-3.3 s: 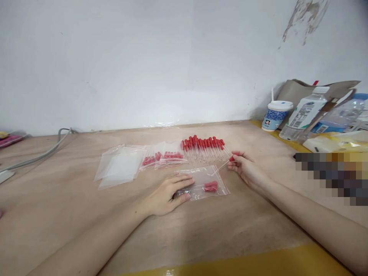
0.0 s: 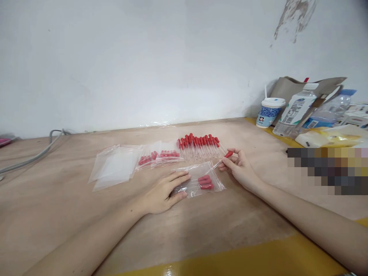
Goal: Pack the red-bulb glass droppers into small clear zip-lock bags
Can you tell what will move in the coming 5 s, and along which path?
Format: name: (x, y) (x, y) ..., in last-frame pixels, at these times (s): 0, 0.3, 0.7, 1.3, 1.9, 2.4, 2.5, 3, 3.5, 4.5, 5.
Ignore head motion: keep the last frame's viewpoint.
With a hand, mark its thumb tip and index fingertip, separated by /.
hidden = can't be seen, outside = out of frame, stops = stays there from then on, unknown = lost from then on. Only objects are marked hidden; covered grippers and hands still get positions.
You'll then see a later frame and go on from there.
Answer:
red-bulb glass dropper: (221, 161) (212, 168) (208, 174) (202, 175) (198, 177) (198, 177) (198, 177) (198, 177) (198, 177) hidden hidden
red-bulb glass dropper: hidden hidden hidden hidden hidden (227, 143) (231, 140) (227, 159) (215, 171) (202, 173) (198, 174)
right hand: (223, 157)/(229, 152) (221, 161)/(222, 159) (217, 174)/(214, 172) (211, 171)/(212, 172) (220, 158)/(221, 157) (224, 142)/(224, 139) (229, 141)/(228, 136) (227, 155)/(233, 150) (224, 171)/(222, 167) (212, 168)/(214, 166) (215, 170)/(205, 169)

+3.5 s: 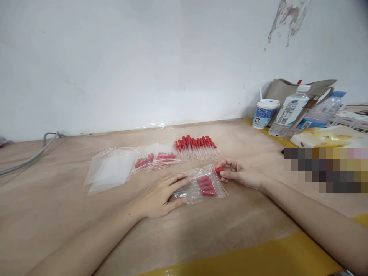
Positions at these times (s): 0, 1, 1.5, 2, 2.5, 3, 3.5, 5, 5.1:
clear zip-lock bag: (199, 185) (197, 183) (197, 184) (197, 183) (197, 183) (200, 181) (189, 181) (140, 157) (140, 157)
clear zip-lock bag: hidden hidden hidden hidden hidden hidden (109, 167) (102, 142) (113, 138)
red-bulb glass dropper: (212, 173) (199, 175) (195, 177) (196, 176) (193, 177) hidden hidden hidden hidden
right hand: (220, 173)/(219, 169) (208, 170)/(211, 168) (212, 172)/(202, 171) (204, 171)/(208, 174) (208, 167)/(215, 164) (211, 170)/(208, 170) (207, 181)/(200, 179) (212, 170)/(214, 172) (213, 167)/(216, 168)

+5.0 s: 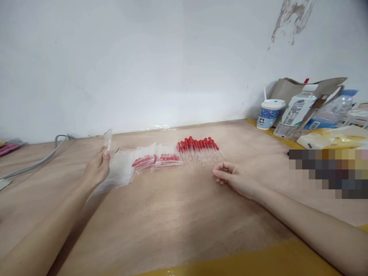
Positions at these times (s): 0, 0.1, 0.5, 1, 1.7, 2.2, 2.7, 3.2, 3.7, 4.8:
clear zip-lock bag: (108, 143) (118, 140) (188, 186) (188, 186) (188, 186) (186, 188) (189, 188) (188, 188) (187, 188) (195, 188)
red-bulb glass dropper: hidden hidden hidden (224, 148) (212, 170) (203, 189) (200, 187) (195, 189) (191, 191) (193, 194)
left hand: (111, 151)/(112, 149) (117, 151)/(119, 144) (181, 213)/(188, 188) unknown
right hand: (214, 172)/(217, 173) (215, 168)/(218, 169) (222, 152)/(224, 150) (223, 147)/(221, 142) (216, 165)/(219, 163) (212, 193)/(213, 185) (209, 186)/(207, 185) (206, 180)/(210, 178) (203, 182)/(208, 188) (219, 152)/(221, 152)

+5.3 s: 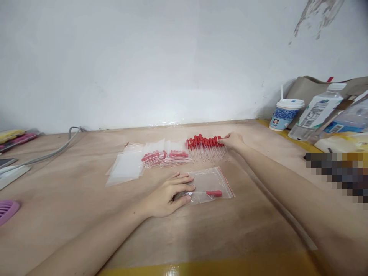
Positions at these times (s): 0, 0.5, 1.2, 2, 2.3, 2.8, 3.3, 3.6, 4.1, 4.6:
red-bulb glass dropper: (221, 145) (226, 143) (231, 165) (217, 177) (208, 185) (203, 188) stops
red-bulb glass dropper: hidden (233, 144) (248, 159) (282, 180) (282, 180) (278, 192) (275, 200) (244, 180) (229, 180) (228, 184)
right hand: (218, 142)/(223, 143) (226, 137)/(229, 139) (233, 160)/(238, 154) (227, 177)/(226, 174) (223, 184)/(220, 183) (235, 182)/(235, 177) (261, 195)/(264, 195) (243, 179)/(244, 183) (224, 185)/(218, 184) (241, 190)/(242, 186)

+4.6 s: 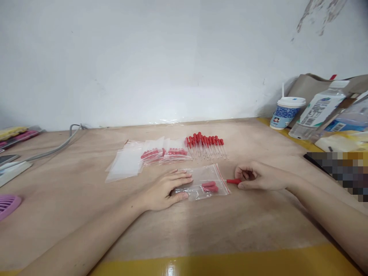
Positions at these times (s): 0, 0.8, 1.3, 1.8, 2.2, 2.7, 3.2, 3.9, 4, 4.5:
red-bulb glass dropper: (225, 181) (211, 178) (202, 180) (203, 182) (201, 181) stops
red-bulb glass dropper: hidden hidden hidden hidden hidden (224, 147) (228, 147) (233, 159) (232, 159) (222, 166)
right hand: (239, 187)/(240, 183) (222, 178)/(216, 175) (215, 176)/(216, 177) (217, 178)/(216, 179) (215, 176)/(219, 183) (225, 152)/(229, 153) (228, 148)/(228, 140) (231, 155)/(241, 148) (231, 155)/(238, 150) (228, 165)/(231, 164)

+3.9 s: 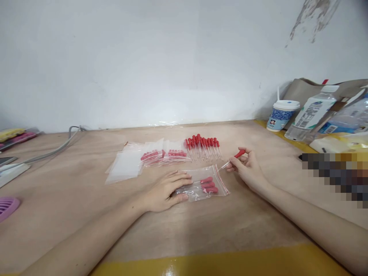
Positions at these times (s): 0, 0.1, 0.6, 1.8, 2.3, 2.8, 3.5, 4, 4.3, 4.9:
red-bulb glass dropper: (232, 160) (230, 160) (221, 167) (199, 179) stops
red-bulb glass dropper: hidden hidden hidden hidden hidden (223, 147) (229, 148) (227, 148) (228, 148) (230, 149)
right hand: (230, 157)/(239, 149) (229, 156)/(237, 151) (227, 165)/(230, 165) (215, 177)/(212, 180) (222, 150)/(226, 146) (218, 148)/(222, 143) (225, 147)/(224, 148) (224, 147)/(219, 144) (224, 147)/(221, 145) (226, 146)/(224, 144)

